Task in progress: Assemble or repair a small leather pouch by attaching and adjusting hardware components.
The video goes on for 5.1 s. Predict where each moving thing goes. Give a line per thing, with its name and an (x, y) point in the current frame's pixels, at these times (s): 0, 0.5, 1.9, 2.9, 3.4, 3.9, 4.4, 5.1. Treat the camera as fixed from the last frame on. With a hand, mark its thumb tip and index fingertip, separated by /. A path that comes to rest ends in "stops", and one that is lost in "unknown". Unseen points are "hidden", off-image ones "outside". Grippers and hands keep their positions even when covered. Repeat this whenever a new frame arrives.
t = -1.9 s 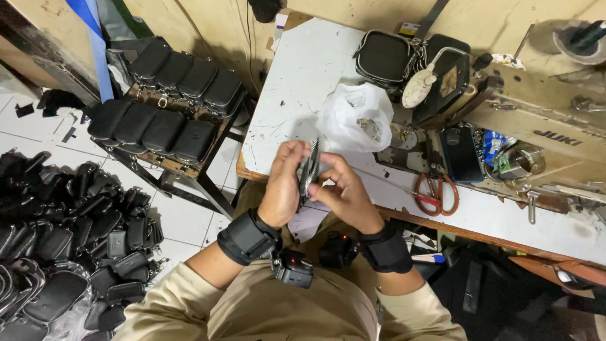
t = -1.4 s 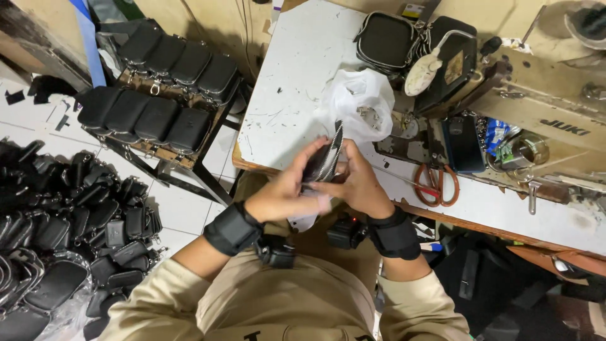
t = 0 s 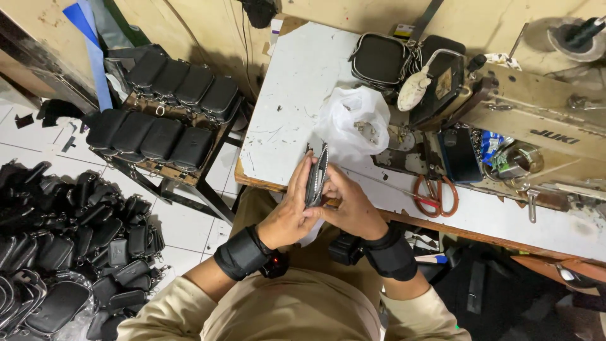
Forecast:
black leather zip pouch: (315, 178) (315, 179) (300, 168) (304, 168) (309, 174) (308, 186) (303, 192) (300, 198)
small metal zipper slider: hidden hidden (361, 129) (345, 145) (325, 154) (327, 164) (319, 165) (317, 167)
left hand: (315, 208)/(308, 159) (317, 228)/(311, 160) (296, 156)/(292, 160) (301, 158)/(294, 159) (307, 166)/(303, 168) (317, 174)/(316, 167) (316, 170)/(320, 162) (319, 175)/(321, 163)
right hand: (305, 213)/(316, 156) (305, 212)/(313, 160) (370, 137)/(367, 130) (343, 147)/(339, 140) (327, 159)/(327, 159) (331, 160)/(331, 151) (328, 162)/(327, 155) (319, 164)/(318, 156)

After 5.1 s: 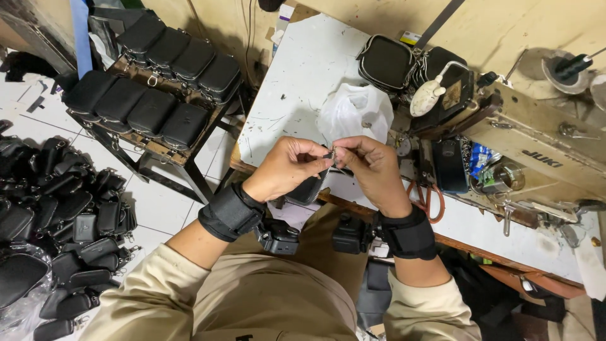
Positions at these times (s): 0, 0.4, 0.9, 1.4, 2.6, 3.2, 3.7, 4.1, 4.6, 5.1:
black leather zip pouch: (312, 185) (313, 184) (313, 185) (312, 186) (314, 171) (319, 174) (319, 177) (322, 180) (324, 184) (324, 187)
left hand: (334, 163)/(336, 151) (334, 165)/(336, 153) (332, 167)/(336, 156) (331, 166)/(334, 156) (322, 151)/(323, 155) (330, 153)/(330, 158) (329, 149)/(330, 153) (324, 143)/(330, 156) (333, 157)/(330, 167) (336, 155)/(334, 163)
right hand: (336, 152)/(335, 144) (335, 152)/(332, 146) (334, 156)/(332, 149) (333, 156)/(328, 150) (341, 160)/(338, 157) (343, 159)/(339, 164) (329, 167)/(339, 154) (334, 164)/(337, 156) (332, 168)/(332, 163) (331, 168)/(333, 161)

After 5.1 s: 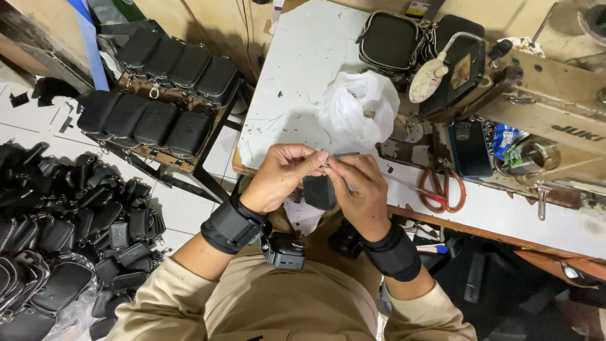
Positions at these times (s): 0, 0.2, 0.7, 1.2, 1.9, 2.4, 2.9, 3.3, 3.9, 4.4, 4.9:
black leather zip pouch: (320, 188) (323, 184) (306, 179) (297, 175) (299, 178) (305, 189) (306, 181) (318, 167) (312, 169) (320, 154) (324, 170)
red-handled screwdriver: (413, 189) (413, 189) (413, 189) (421, 189) (433, 189) (424, 183) (429, 177) (421, 188) (419, 185) (427, 193) (428, 194)
small metal zipper slider: (326, 164) (327, 163) (317, 151) (310, 147) (319, 153) (328, 165) (327, 168) (323, 185) (316, 197) (325, 189) (326, 189)
left hand: (330, 153)/(330, 161) (331, 155)/(329, 166) (314, 154)/(318, 152) (304, 147)/(308, 154) (313, 151)/(317, 156) (325, 158)/(328, 165) (329, 146)/(330, 152) (326, 138)/(323, 133) (328, 129)/(325, 144) (329, 184)/(315, 123) (328, 208)/(327, 136)
right hand: (326, 167)/(327, 160) (326, 168)/(325, 167) (360, 154)/(364, 146) (376, 165)/(370, 160) (368, 162)/(352, 158) (328, 169)/(346, 171) (327, 177)/(350, 181) (324, 187)/(345, 190) (315, 197)/(332, 200) (323, 194)/(345, 198) (328, 192)/(345, 195)

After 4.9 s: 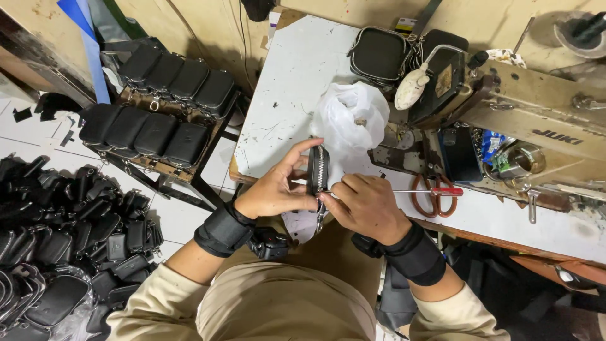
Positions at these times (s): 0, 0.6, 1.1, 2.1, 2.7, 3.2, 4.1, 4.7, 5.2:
black leather zip pouch: (318, 174) (318, 185) (320, 188) (316, 194) (296, 181) (297, 183) (303, 198) stops
red-handled screwdriver: (413, 191) (414, 190) (416, 186) (416, 187) (408, 171) (403, 176) (390, 191) stops
small metal zipper slider: (320, 192) (332, 185) (331, 168) (329, 173) hidden hidden (308, 172) stops
left hand: (322, 210)/(321, 142) (319, 216)/(333, 165) (333, 244)/(320, 150) (326, 178)/(334, 168) (300, 152)/(300, 144) (294, 152)/(292, 145) (311, 163)/(312, 169) (302, 160)/(309, 171) (302, 160)/(307, 173)
right hand: (322, 195)/(339, 198) (331, 183)/(351, 196) (330, 177)/(348, 185) (331, 173)/(350, 183) (359, 167)/(349, 154) (355, 152)/(352, 149) (307, 178)/(309, 178) stops

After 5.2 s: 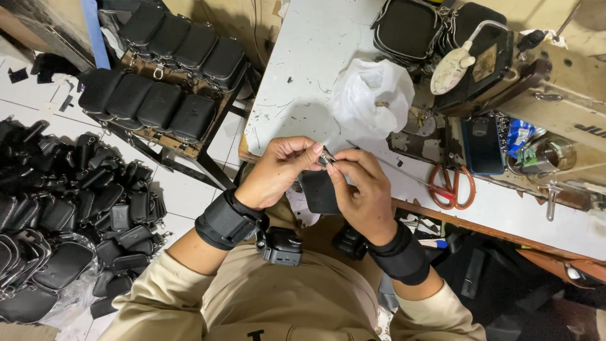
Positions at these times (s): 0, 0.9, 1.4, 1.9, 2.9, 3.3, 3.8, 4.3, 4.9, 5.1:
black leather zip pouch: (321, 188) (323, 184) (328, 175) (324, 182) (302, 171) (303, 169) (314, 184) (318, 167) (325, 159) (327, 163)
red-handled screwdriver: (419, 181) (419, 181) (419, 181) (419, 181) (419, 181) (450, 192) (440, 177) (421, 181) (426, 186) (428, 186)
small metal zipper slider: (326, 160) (333, 160) (336, 163) (331, 154) (319, 150) (323, 150) (340, 167) (328, 178) (326, 186) (328, 187)
left hand: (324, 143)/(328, 157) (334, 153)/(333, 162) (337, 163)/(334, 160) (330, 162)/(331, 153) (320, 139)/(321, 146) (324, 137)/(325, 142) (343, 153)/(343, 159) (330, 148)/(329, 142) (333, 173)/(322, 114) (336, 172)/(335, 119)
right hand: (331, 166)/(331, 167) (333, 165)/(332, 167) (332, 164)/(334, 169) (332, 164)/(334, 161) (386, 171)/(383, 159) (389, 166)/(380, 160) (346, 169)/(355, 170) (327, 182)/(353, 189) (324, 191)/(350, 197) (327, 190)/(353, 198)

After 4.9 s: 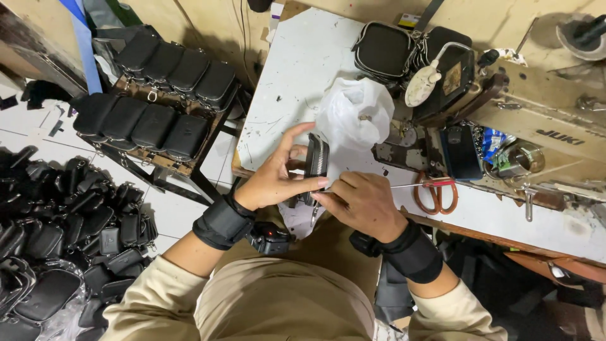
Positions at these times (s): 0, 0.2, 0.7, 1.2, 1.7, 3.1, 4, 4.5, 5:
black leather zip pouch: (315, 167) (317, 170) (312, 164) (309, 160) (305, 158) (307, 164) (302, 146) (300, 151) (295, 151)
red-handled screwdriver: (407, 186) (409, 185) (410, 192) (402, 205) (394, 204) (409, 192) (441, 197) (423, 189) (420, 186)
left hand: (324, 179)/(311, 126) (326, 178)/(323, 130) (321, 166)/(313, 121) (319, 166)/(308, 116) (317, 160)/(308, 113) (318, 158)/(308, 136) (311, 138)/(296, 116) (310, 144)/(296, 122) (304, 142)/(290, 121)
right hand: (316, 196)/(340, 201) (318, 195)/(343, 202) (314, 205)/(337, 207) (306, 217)/(335, 202) (300, 228)/(324, 211) (313, 198)/(339, 200) (366, 171)/(367, 168) (370, 165)/(363, 153) (373, 168)/(369, 156)

